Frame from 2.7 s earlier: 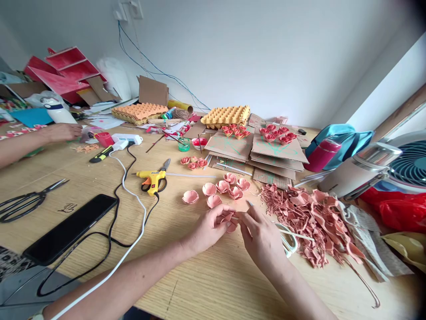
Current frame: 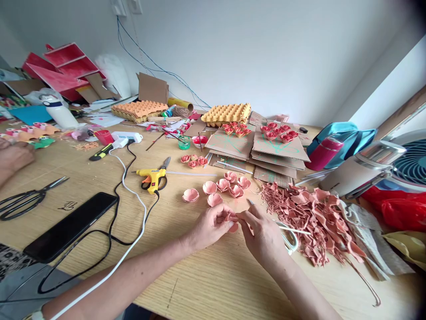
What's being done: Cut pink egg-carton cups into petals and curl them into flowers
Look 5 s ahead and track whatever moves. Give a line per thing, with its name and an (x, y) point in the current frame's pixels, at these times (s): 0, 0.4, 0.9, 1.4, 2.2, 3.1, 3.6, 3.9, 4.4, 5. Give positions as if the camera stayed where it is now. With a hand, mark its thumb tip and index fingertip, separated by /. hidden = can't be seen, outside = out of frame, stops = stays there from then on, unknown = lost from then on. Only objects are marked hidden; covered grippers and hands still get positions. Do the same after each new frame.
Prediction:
left hand: (236, 222)/(235, 221) (237, 221)/(237, 219) (237, 222)/(235, 218) (239, 224)/(235, 220) (239, 224)/(236, 218) (234, 224)/(237, 215) (239, 227)/(242, 214) (239, 229)/(243, 213) (242, 228)/(245, 220) (242, 227)/(245, 215)

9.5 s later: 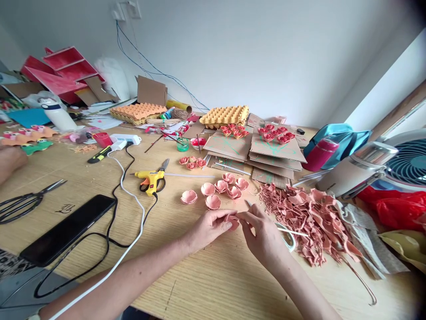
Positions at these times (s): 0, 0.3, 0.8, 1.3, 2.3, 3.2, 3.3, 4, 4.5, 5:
thin wooden stick: (285, 230) (285, 232) (286, 231) (287, 239) (290, 233) (288, 231) (286, 231) (285, 231) (287, 226) (283, 231)

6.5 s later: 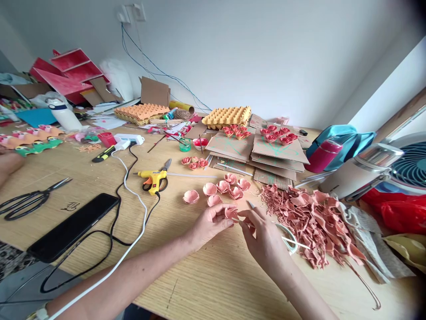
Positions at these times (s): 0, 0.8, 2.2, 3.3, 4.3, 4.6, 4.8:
pink egg-carton cup: (231, 213) (241, 216) (230, 221) (231, 221) (229, 211) (230, 205) (230, 205)
thin wooden stick: (288, 240) (303, 238) (291, 232) (291, 228) (274, 221) (276, 216) (277, 219)
pink egg-carton cup: (214, 202) (216, 205) (230, 216) (230, 217) (228, 207) (230, 203) (230, 203)
left hand: (238, 222)/(238, 209) (221, 212)/(226, 198) (229, 232)/(234, 208) (232, 227)/(236, 215) (193, 183)/(196, 176) (201, 189)/(205, 182) (209, 195)/(212, 187)
right hand: (244, 222)/(238, 220) (251, 216)/(247, 217) (243, 218)/(237, 220) (243, 220)/(238, 220) (234, 218)/(229, 213) (236, 213)/(232, 209) (236, 213)/(233, 207)

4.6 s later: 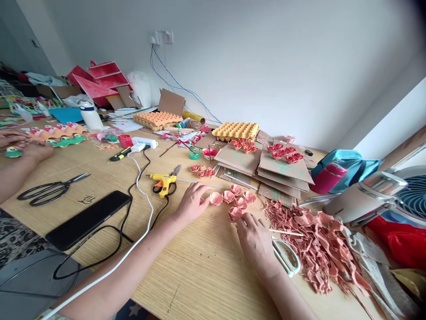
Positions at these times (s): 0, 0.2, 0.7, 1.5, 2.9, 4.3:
thin wooden stick: (280, 232) (281, 235) (284, 237) (286, 239) (287, 240) (286, 245)
pink egg-carton cup: (216, 198) (216, 199) (215, 199) (219, 212) (215, 207) (227, 233)
left hand: (208, 196)/(213, 190) (215, 203)/(219, 196) (215, 204)/(215, 207) (225, 218)/(222, 211) (217, 208)/(221, 210) (229, 235)/(236, 231)
right hand: (240, 225)/(236, 220) (240, 225)/(238, 218) (242, 226)/(240, 224) (244, 228)/(243, 229) (244, 228)/(243, 228) (250, 229)/(242, 231)

